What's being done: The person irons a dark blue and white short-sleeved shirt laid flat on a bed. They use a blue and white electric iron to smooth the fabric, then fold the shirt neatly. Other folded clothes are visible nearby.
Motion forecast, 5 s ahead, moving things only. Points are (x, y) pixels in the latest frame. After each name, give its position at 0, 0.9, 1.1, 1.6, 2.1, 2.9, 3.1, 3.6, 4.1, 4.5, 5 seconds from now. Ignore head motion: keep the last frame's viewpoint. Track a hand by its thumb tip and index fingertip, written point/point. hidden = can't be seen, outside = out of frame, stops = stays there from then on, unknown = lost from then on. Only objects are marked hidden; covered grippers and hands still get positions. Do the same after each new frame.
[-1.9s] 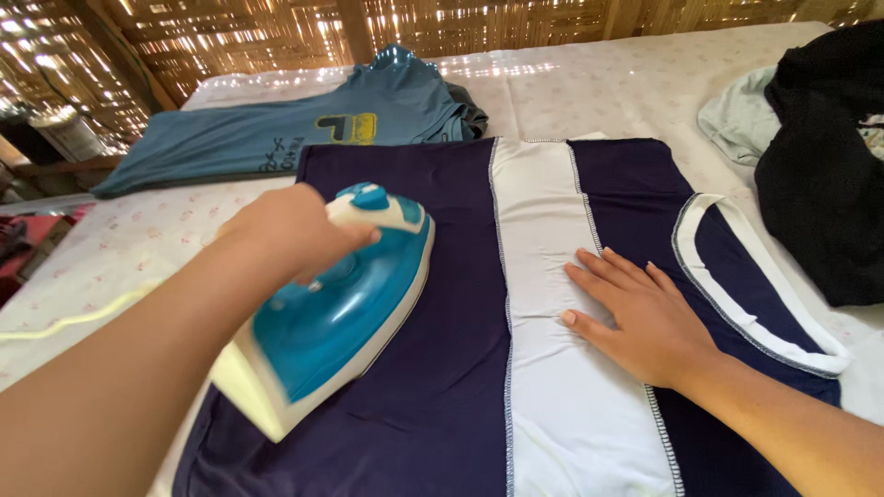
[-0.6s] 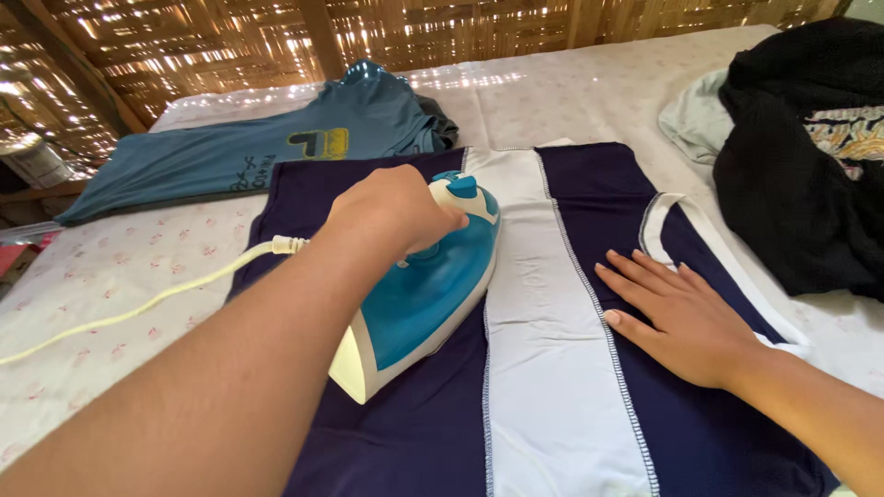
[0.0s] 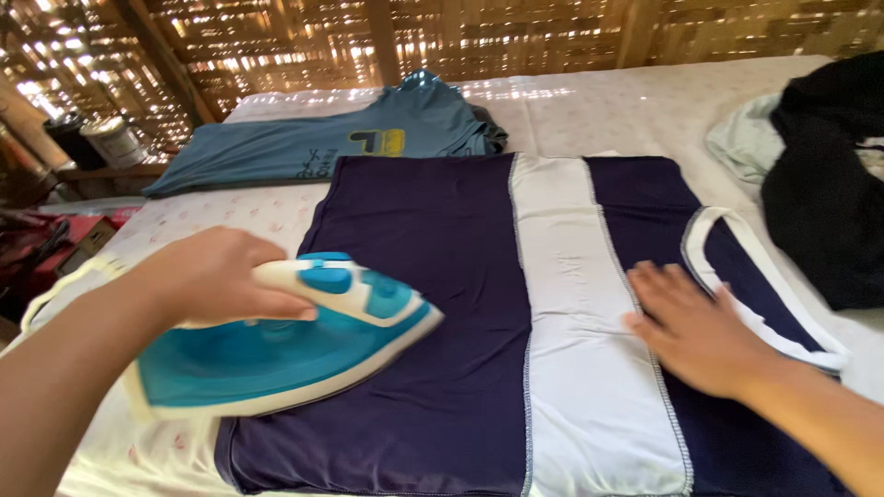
blue and white electric iron: (276, 338) (310, 374) (336, 369) (243, 316) (253, 300) (182, 274) (152, 211) (129, 190) (107, 198) (94, 229) (137, 259)
left hand: (324, 317)/(293, 304) (345, 350)/(302, 331) (368, 347)/(324, 326) (285, 245)/(218, 282) (294, 227)/(225, 272) (177, 206)/(138, 261) (123, 172)/(115, 210) (105, 184)/(82, 208) (102, 223)/(68, 232) (117, 294)/(86, 310) (207, 330)/(199, 335)
right hand: (626, 323)/(627, 269) (516, 374)/(518, 298) (516, 374)/(519, 300) (517, 373)/(520, 303) (520, 369)/(520, 298) (424, 335)/(442, 277) (379, 334)/(395, 271) (369, 343)/(381, 280) (378, 338)/(392, 282) (391, 340)/(404, 291) (413, 353)/(420, 302)

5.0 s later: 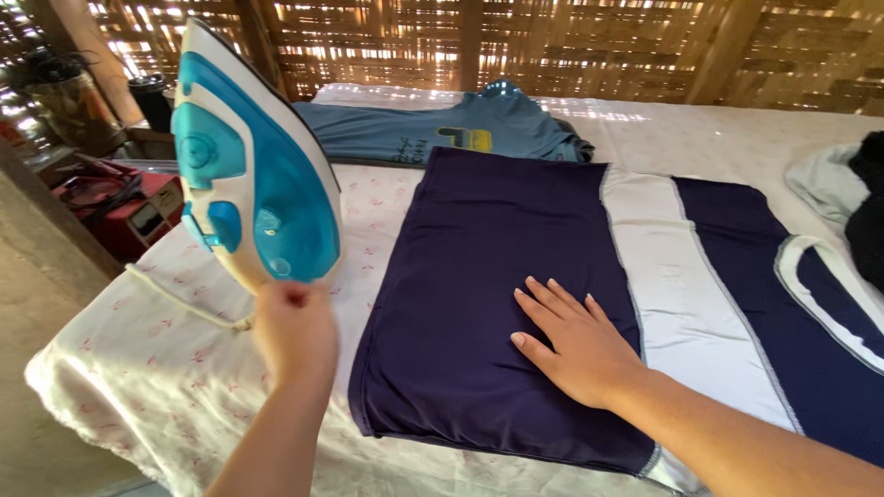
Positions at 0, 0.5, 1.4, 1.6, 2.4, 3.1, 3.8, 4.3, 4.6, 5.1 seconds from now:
navy and white short-sleeved shirt: (619, 301) (619, 301) (592, 304) (595, 304) (576, 281) (578, 293) (568, 286) (571, 242) (581, 252) (581, 252)
left hand: (318, 289)/(305, 293) (457, 283)/(440, 261) (410, 264)/(385, 263) (410, 249)/(396, 252) (431, 256)/(398, 224) (441, 285)/(406, 255) (400, 238)/(391, 223) (417, 214)/(381, 190) (437, 242)/(410, 217) (607, 330)/(632, 301)
right hand: (518, 338)/(519, 293) (661, 339)/(659, 292) (751, 312)/(779, 299) (750, 309)/(763, 303) (696, 272)/(710, 230) (783, 351)/(798, 319) (753, 279)/(754, 261) (725, 236)/(744, 198) (725, 299)/(733, 257) (776, 395)/(768, 339)

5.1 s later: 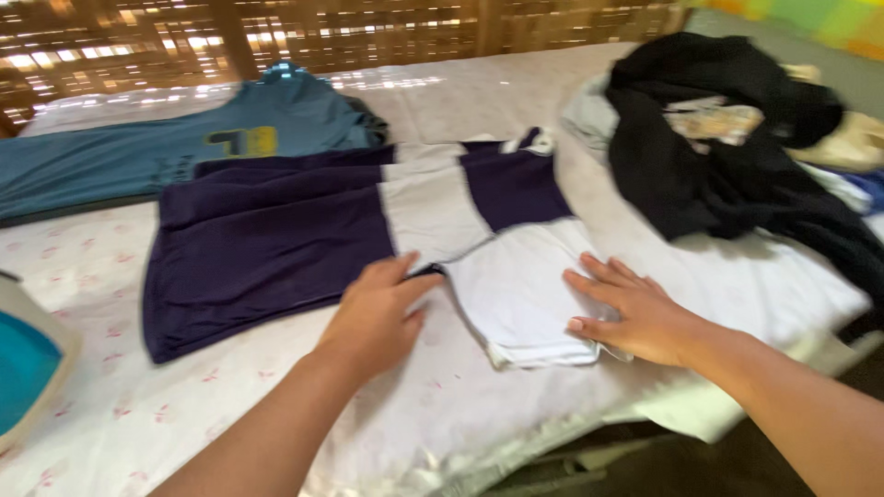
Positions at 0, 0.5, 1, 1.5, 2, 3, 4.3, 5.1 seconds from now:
navy and white short-sleeved shirt: (394, 235) (423, 237) (429, 233) (412, 244) (412, 244) (412, 244) (378, 247) (380, 233)
left hand: (420, 313)/(438, 277) (520, 356)/(518, 346) (503, 358)/(498, 357) (533, 374)/(488, 300) (531, 370)/(456, 285) (318, 325)/(286, 284) (224, 262)/(201, 252) (242, 265)/(209, 231)
right hand: (573, 325)/(566, 273) (654, 353)/(622, 331) (679, 343)/(643, 332) (598, 312)/(584, 252) (597, 338)/(576, 259) (512, 306)/(500, 258) (372, 304)/(380, 228) (327, 293)/(332, 229)

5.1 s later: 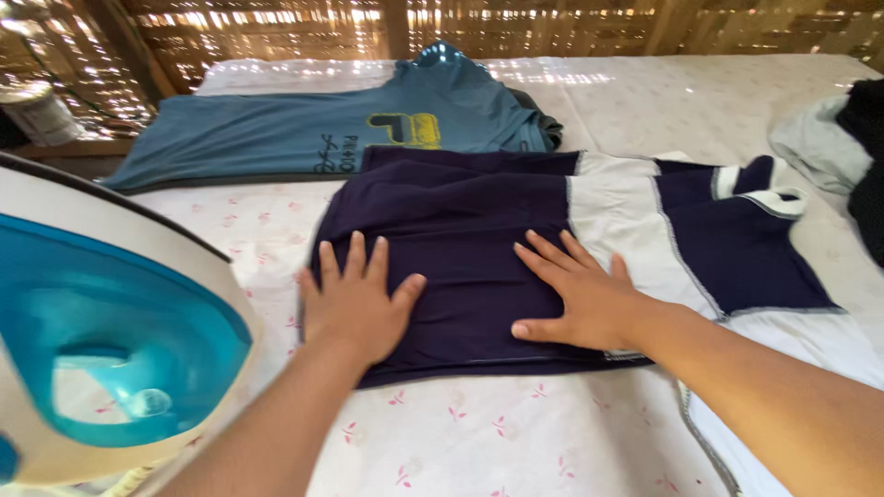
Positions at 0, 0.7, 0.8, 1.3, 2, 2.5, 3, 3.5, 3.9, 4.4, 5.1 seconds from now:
blue and white electric iron: (104, 324) (104, 324) (104, 324) (144, 236) (361, 276) (386, 263) (403, 268) (421, 260) (338, 298) (283, 303) (380, 272)
left hand: (426, 278)/(386, 230) (310, 396)/(300, 368) (275, 411)/(270, 392) (151, 393)/(101, 374) (393, 259)/(340, 238) (435, 232)/(382, 213) (476, 224)/(405, 226) (515, 220)/(442, 214) (415, 267)/(345, 258) (343, 280)/(281, 252) (470, 236)/(401, 227)
right hand: (511, 324)/(513, 245) (369, 389)/(366, 309) (353, 399)/(348, 321) (362, 405)/(362, 321) (602, 351)/(614, 292) (620, 348)/(616, 298) (665, 317)/(653, 278) (682, 321)/(680, 269) stops

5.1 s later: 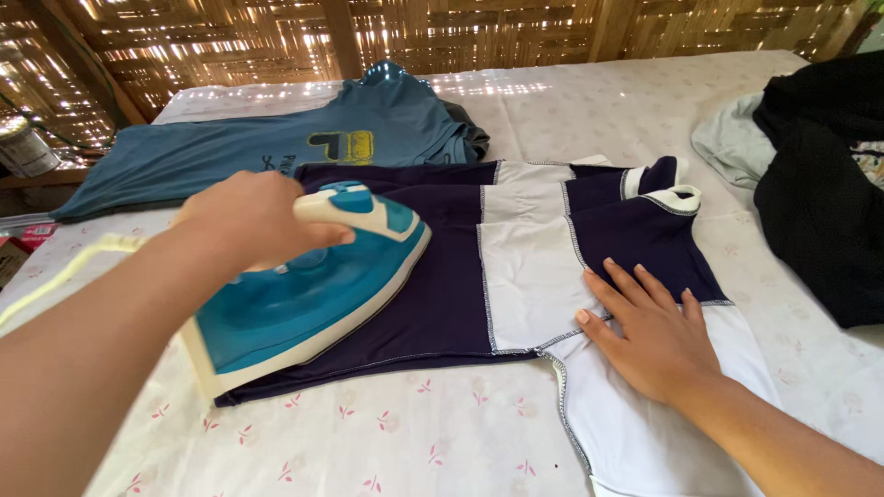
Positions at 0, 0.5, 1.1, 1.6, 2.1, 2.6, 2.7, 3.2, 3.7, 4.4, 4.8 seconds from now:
blue and white electric iron: (307, 283) (429, 256) (498, 256) (540, 255) (603, 253) (638, 250) (639, 249) (634, 252) (652, 332) (690, 342) (704, 346)
left hand: (353, 245)/(296, 240) (476, 221)/(409, 216) (554, 237)/(494, 211) (592, 231)/(529, 206) (656, 235)/(597, 204) (691, 233)/(629, 201) (704, 223)/(639, 193) (694, 225)/(616, 213) (713, 299)/(631, 271) (771, 310)/(681, 273) (778, 325)/(681, 289)
right hand: (582, 320)/(589, 272) (589, 319)/(603, 265) (631, 324)/(670, 261) (678, 331)/(717, 270) (684, 335)/(725, 275) (690, 336)/(733, 276) (692, 338)/(735, 276) (704, 350)/(736, 284) (725, 360)/(761, 292) (766, 385)/(791, 311) (783, 372)/(792, 302)

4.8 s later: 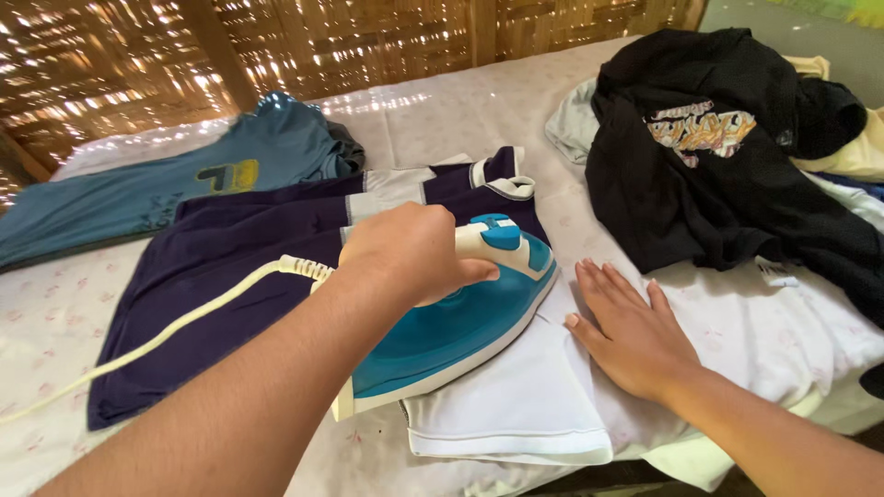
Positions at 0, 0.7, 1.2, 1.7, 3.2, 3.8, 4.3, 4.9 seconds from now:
blue and white electric iron: (449, 311) (422, 353) (439, 350) (450, 357) (386, 362) (434, 365) (450, 380) (437, 373)
left hand: (495, 282)/(435, 266) (457, 323)/(400, 299) (477, 328)/(423, 299) (492, 339)/(438, 308) (437, 311)/(374, 302) (484, 331)/(424, 308) (493, 360)/(433, 323) (484, 347)/(424, 318)
right hand: (572, 321)/(582, 260) (571, 383)/(564, 280) (579, 393)/(567, 275) (593, 399)/(565, 279) (538, 383)/(553, 293) (579, 408)/(578, 290) (577, 404)/(585, 286) (589, 361)/(568, 278)

